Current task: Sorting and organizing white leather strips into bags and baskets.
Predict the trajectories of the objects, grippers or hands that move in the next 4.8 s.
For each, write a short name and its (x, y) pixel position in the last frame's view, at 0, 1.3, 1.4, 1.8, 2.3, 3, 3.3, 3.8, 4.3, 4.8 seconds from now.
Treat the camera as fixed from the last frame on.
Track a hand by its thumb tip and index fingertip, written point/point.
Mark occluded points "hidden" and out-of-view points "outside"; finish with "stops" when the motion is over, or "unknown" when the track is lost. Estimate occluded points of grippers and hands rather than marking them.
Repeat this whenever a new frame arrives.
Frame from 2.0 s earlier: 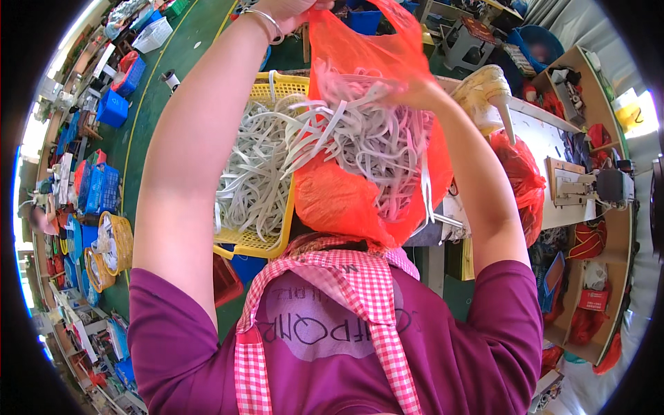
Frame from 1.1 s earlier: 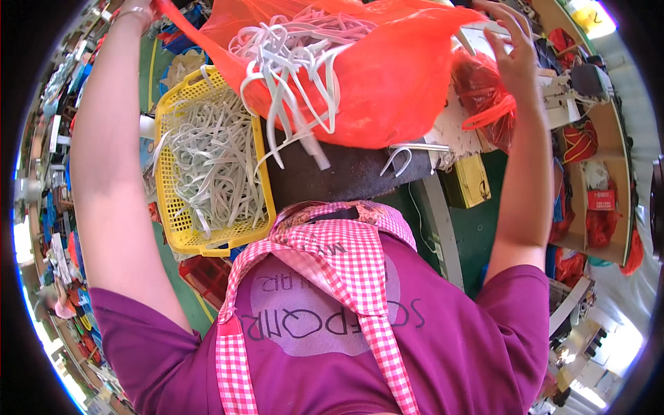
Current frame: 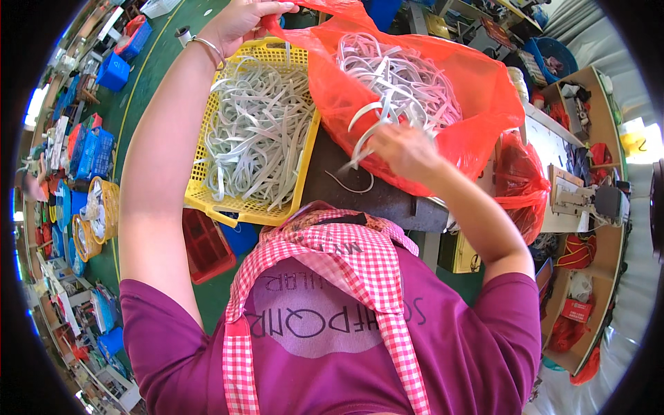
large red plastic bag: (413, 104) (406, 107) (407, 108) (418, 114) (408, 119) (338, 97) (349, 95) (380, 103) (430, 113) (415, 110)
few loose white leather strips: (363, 150) (440, 55) (430, 65) hidden hidden hidden hidden hidden hidden hidden
bunch of white leather strips: hidden hidden hidden hidden hidden (266, 153) (263, 154) (240, 132) (378, 60) (482, 119)
left hand: (283, 1)/(292, 5) (306, 13)/(330, 7) (296, 9)/(320, 4) outside outside (279, 27)/(294, 27) (292, 15)/(304, 17) (296, 2)/(310, 5) (277, 1)/(290, 5) outside
right hand: (383, 145)/(378, 140) (425, 73)/(435, 78) (413, 94)/(418, 89) (467, 186)/(464, 179) (476, 205)/(481, 165) (259, 152)/(252, 106) (267, 160)/(251, 127) (252, 128)/(243, 101) (398, 53)/(397, 36) (491, 122)/(487, 113)

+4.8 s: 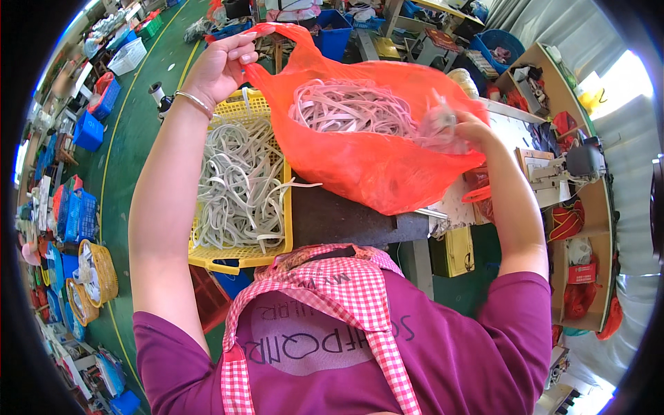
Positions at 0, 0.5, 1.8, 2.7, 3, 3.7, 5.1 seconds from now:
large red plastic bag: (373, 130) (368, 130) (336, 123) (348, 128) (365, 121) (368, 126) (374, 137)
bunch of white leather strips: (239, 185) (239, 185) (252, 206) (231, 219) (217, 183) (420, 137) hidden
left hand: (251, 33)/(269, 29) (260, 37)/(275, 31) (255, 74)/(264, 75) (258, 67)/(261, 72) (238, 71)/(242, 77) (250, 33)/(276, 33) (260, 32)/(277, 29)
right hand: (446, 125)/(442, 117) (476, 91)/(482, 65) (241, 193)/(224, 161) (243, 209)/(229, 188) (233, 168)/(213, 135) (422, 121)/(416, 106) (402, 123)/(400, 111)

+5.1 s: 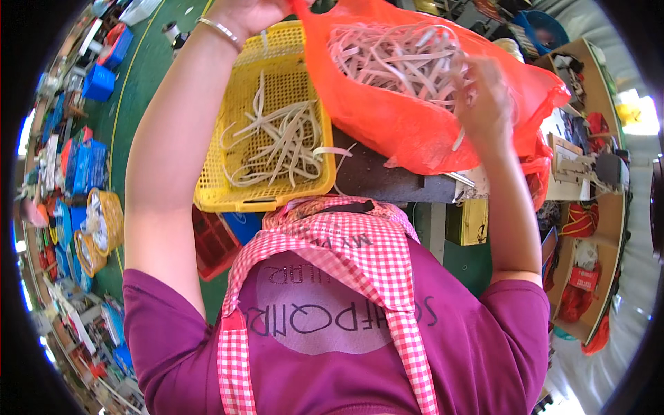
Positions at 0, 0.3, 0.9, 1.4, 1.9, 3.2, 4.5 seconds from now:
large red plastic bag: (425, 88) (423, 89) (337, 62) (293, 52) (331, 59) (341, 70) (354, 59)
small bunch of white leather strips: (280, 140) (280, 140) (280, 140) (277, 149) (269, 157) (229, 148) (256, 127)
left hand: outside outside outside outside outside (283, 21)/(291, 30) (274, 23)/(288, 26)
right hand: (455, 80)/(455, 66) (343, 170)/(335, 158) (271, 82)/(272, 63) (296, 127)/(297, 104) (301, 168)/(287, 138) (253, 151)/(239, 123) (273, 137)/(266, 130)

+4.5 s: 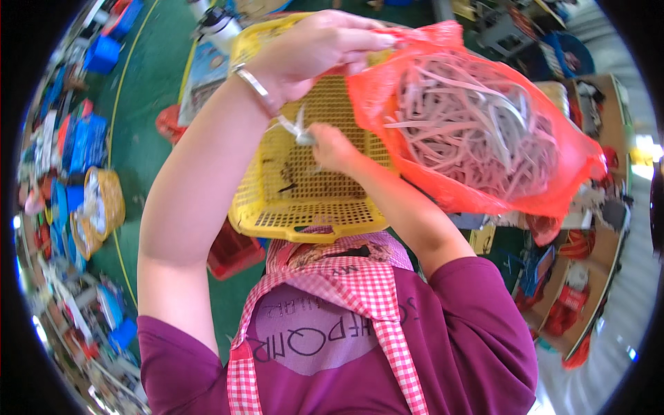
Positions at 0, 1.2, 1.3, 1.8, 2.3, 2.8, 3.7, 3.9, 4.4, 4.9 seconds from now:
large red plastic bag: (477, 130) (547, 233) (519, 197) (539, 220) (517, 190) (500, 176) (508, 187) (503, 184) (492, 176) (479, 164)
left hand: (391, 39)/(400, 45) (595, 184)/(598, 165) (582, 149)/(568, 143) (564, 176)/(559, 168) (542, 148)/(545, 144) (486, 178)/(471, 182) (516, 170)/(519, 168) (528, 158)/(530, 158) (500, 168)/(490, 161) (477, 172)/(469, 165)
right hand: (318, 144)/(310, 135) (619, 167)/(625, 156) (609, 156)/(612, 145) (562, 201)/(564, 197) (559, 123)/(545, 119) (554, 140)/(544, 142) (541, 150)/(530, 145) (516, 140)/(507, 129) (520, 143)/(521, 142) (521, 150)/(524, 140)

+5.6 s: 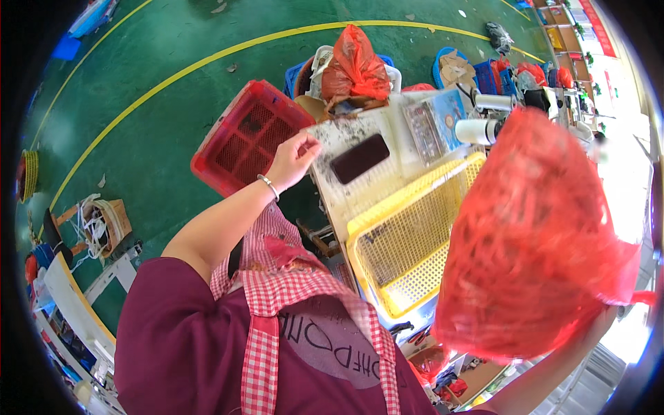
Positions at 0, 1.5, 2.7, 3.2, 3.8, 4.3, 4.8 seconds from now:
large red plastic bag: (529, 239) (360, 66) (359, 74) (361, 66) (363, 57) stops
yellow plastic basket: (415, 237) (415, 237) (415, 237) (415, 237) (422, 237) (367, 212) (224, 170)
red plastic basket: (249, 137) (249, 137) (249, 137) (249, 137) (249, 137) (158, 162) (118, 163)
left hand: (317, 149)/(316, 149) (297, 100)/(291, 101) (283, 74)/(298, 72) (307, 51)/(302, 50) (215, 168)/(179, 171) (141, 211)/(143, 206) (116, 234)/(118, 224)
right hand: (614, 272)/(614, 261) (404, 85)/(415, 92) (406, 81)/(416, 89) (398, 87)/(412, 90) (424, 279)/(439, 283) (384, 287)/(394, 277) (252, 208)/(256, 205)

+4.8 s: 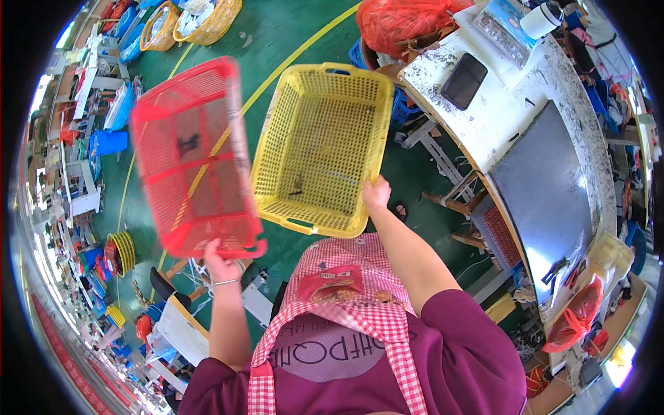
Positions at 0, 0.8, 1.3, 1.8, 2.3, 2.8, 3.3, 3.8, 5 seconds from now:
yellow plastic basket: (322, 147) (297, 127) (323, 133) (323, 133) (323, 133) hidden hidden hidden hidden
red plastic basket: (197, 161) (301, 123) (318, 131) (318, 131) (318, 131) hidden hidden hidden hidden
small knotted red plastic bag: (574, 316) (574, 316) (569, 314) (567, 336) (530, 356) (525, 323) (458, 391) (403, 414) (449, 404)
left hand: (216, 239)/(217, 231) (286, 157)/(289, 163) (362, 171)/(357, 167) (496, 222)/(498, 212) (540, 379)/(576, 376) (539, 347)/(542, 342) (468, 410)/outside outside (508, 361)/(507, 359)
right hand: (366, 181)/(369, 178) (473, 295)/(471, 290) (577, 338)/(575, 347) (570, 373)/(568, 374) (555, 404)/(563, 388) (527, 384)/(552, 377) outside outside outside

